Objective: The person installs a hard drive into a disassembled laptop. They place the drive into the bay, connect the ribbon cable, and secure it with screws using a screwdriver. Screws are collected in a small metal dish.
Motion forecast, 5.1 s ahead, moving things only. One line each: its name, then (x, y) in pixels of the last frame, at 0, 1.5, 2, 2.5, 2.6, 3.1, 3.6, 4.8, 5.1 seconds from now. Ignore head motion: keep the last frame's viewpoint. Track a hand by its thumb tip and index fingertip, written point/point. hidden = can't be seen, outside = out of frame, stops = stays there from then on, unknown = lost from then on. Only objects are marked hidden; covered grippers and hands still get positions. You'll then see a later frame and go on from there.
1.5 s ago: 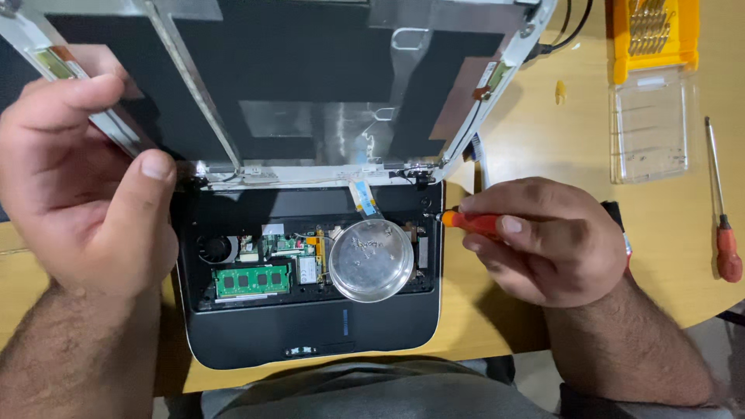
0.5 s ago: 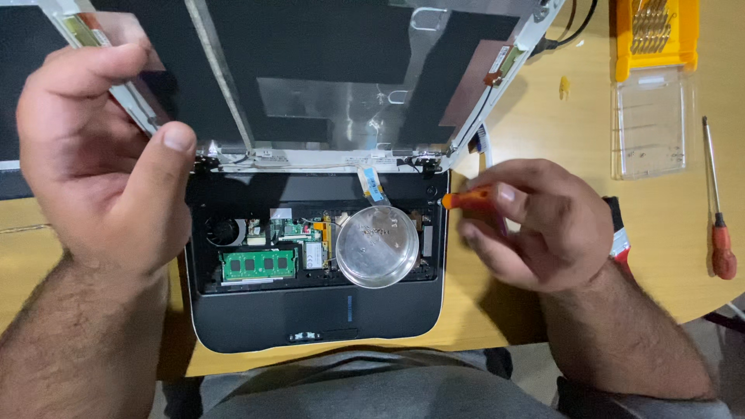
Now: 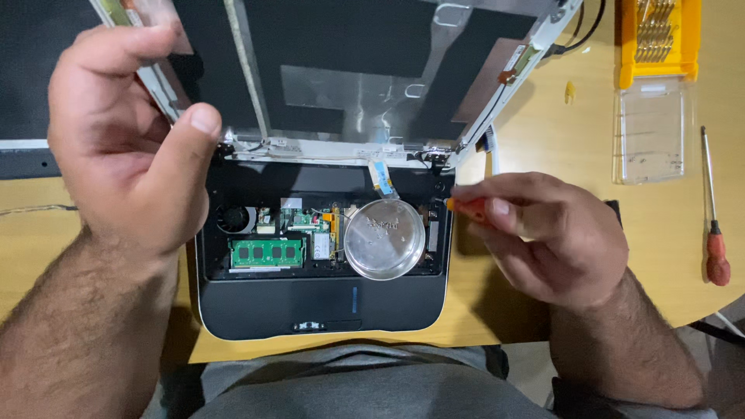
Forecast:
right hand: (480, 226)/(496, 208) (456, 223)/(493, 214) (478, 210)/(486, 206) (464, 221)/(489, 209) (472, 219)/(502, 211) (467, 226)/(503, 216) (461, 215)/(496, 210) stops

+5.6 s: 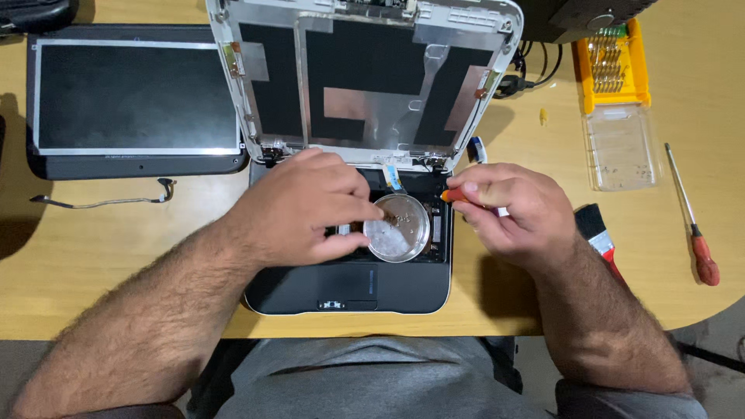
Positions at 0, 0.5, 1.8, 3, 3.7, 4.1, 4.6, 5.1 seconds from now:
red and orange precision screwdriver: (456, 194) (455, 195) (458, 222) (457, 241) (459, 250) (499, 273) (471, 267) (461, 265)
left hand: (368, 240)/(379, 219) (368, 241)/(376, 219) (382, 255)/(378, 220) (395, 236)/(395, 236) (399, 256)/(397, 229) (304, 149)/(294, 143) (266, 115)/(265, 116) (273, 119)/(272, 122)
right hand: (457, 203)/(464, 193) (451, 201)/(470, 202) (470, 239)/(489, 222) (473, 257)/(497, 244) (474, 264)/(496, 257) (506, 298)/(528, 278) (470, 282)/(481, 269) (463, 281)/(473, 271)

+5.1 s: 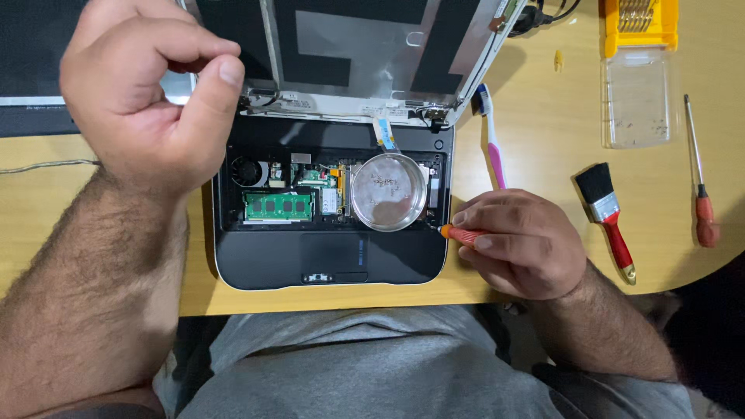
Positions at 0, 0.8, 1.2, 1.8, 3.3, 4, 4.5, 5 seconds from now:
red and orange precision screwdriver: (463, 235) (458, 237) (468, 236) (465, 239) (469, 250) (468, 252) (469, 247) (467, 243)
left hand: (229, 53)/(229, 58) (245, 56)/(240, 59) (281, 91)/(272, 97) (312, 124)/(304, 127) (332, 144)/(331, 147) (266, 73)/(266, 76) (282, 84)/(280, 88) (281, 153)/(275, 124)
right hand: (464, 251)/(479, 243) (467, 252)/(467, 248) (457, 260)/(486, 249) (458, 250)/(473, 249) (470, 263)/(466, 257) (461, 263)/(468, 263) (455, 263)/(469, 257) (460, 257)/(468, 253)

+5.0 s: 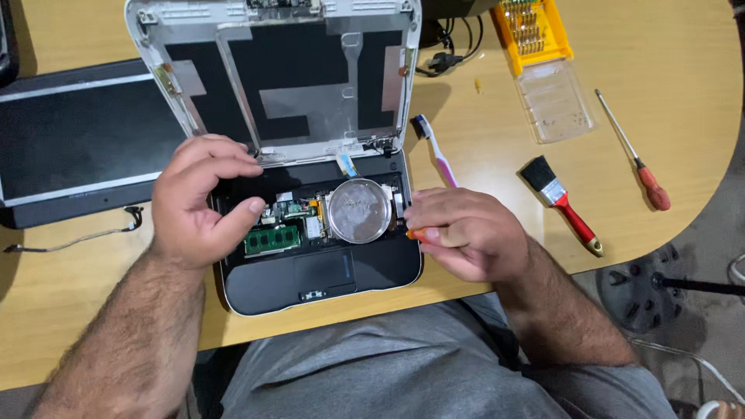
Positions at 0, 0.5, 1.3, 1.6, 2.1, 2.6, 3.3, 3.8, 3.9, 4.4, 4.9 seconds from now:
red and orange precision screwdriver: (420, 234) (425, 235) (412, 195) (394, 197) (389, 192) (382, 201) (384, 208) (341, 237) (338, 239) (340, 254) (330, 256)
left hand: (264, 192)/(257, 172) (252, 200)/(252, 177) (246, 194)/(248, 171) (222, 198)/(231, 180) (207, 185)/(210, 180) (217, 190)/(216, 185) (307, 264)/(309, 226) (308, 255)/(300, 256) (308, 254)/(301, 256) (309, 255)/(293, 259) (301, 266)/(296, 247)
right hand: (418, 247)/(422, 241) (416, 239)/(430, 240) (426, 195)/(434, 185) (396, 192)/(400, 181) (392, 190)/(401, 179) (382, 201)/(387, 190) (407, 202)/(419, 193) (366, 239)/(377, 223) (363, 241)/(374, 226) (355, 275)/(356, 249) (349, 270)/(346, 252)

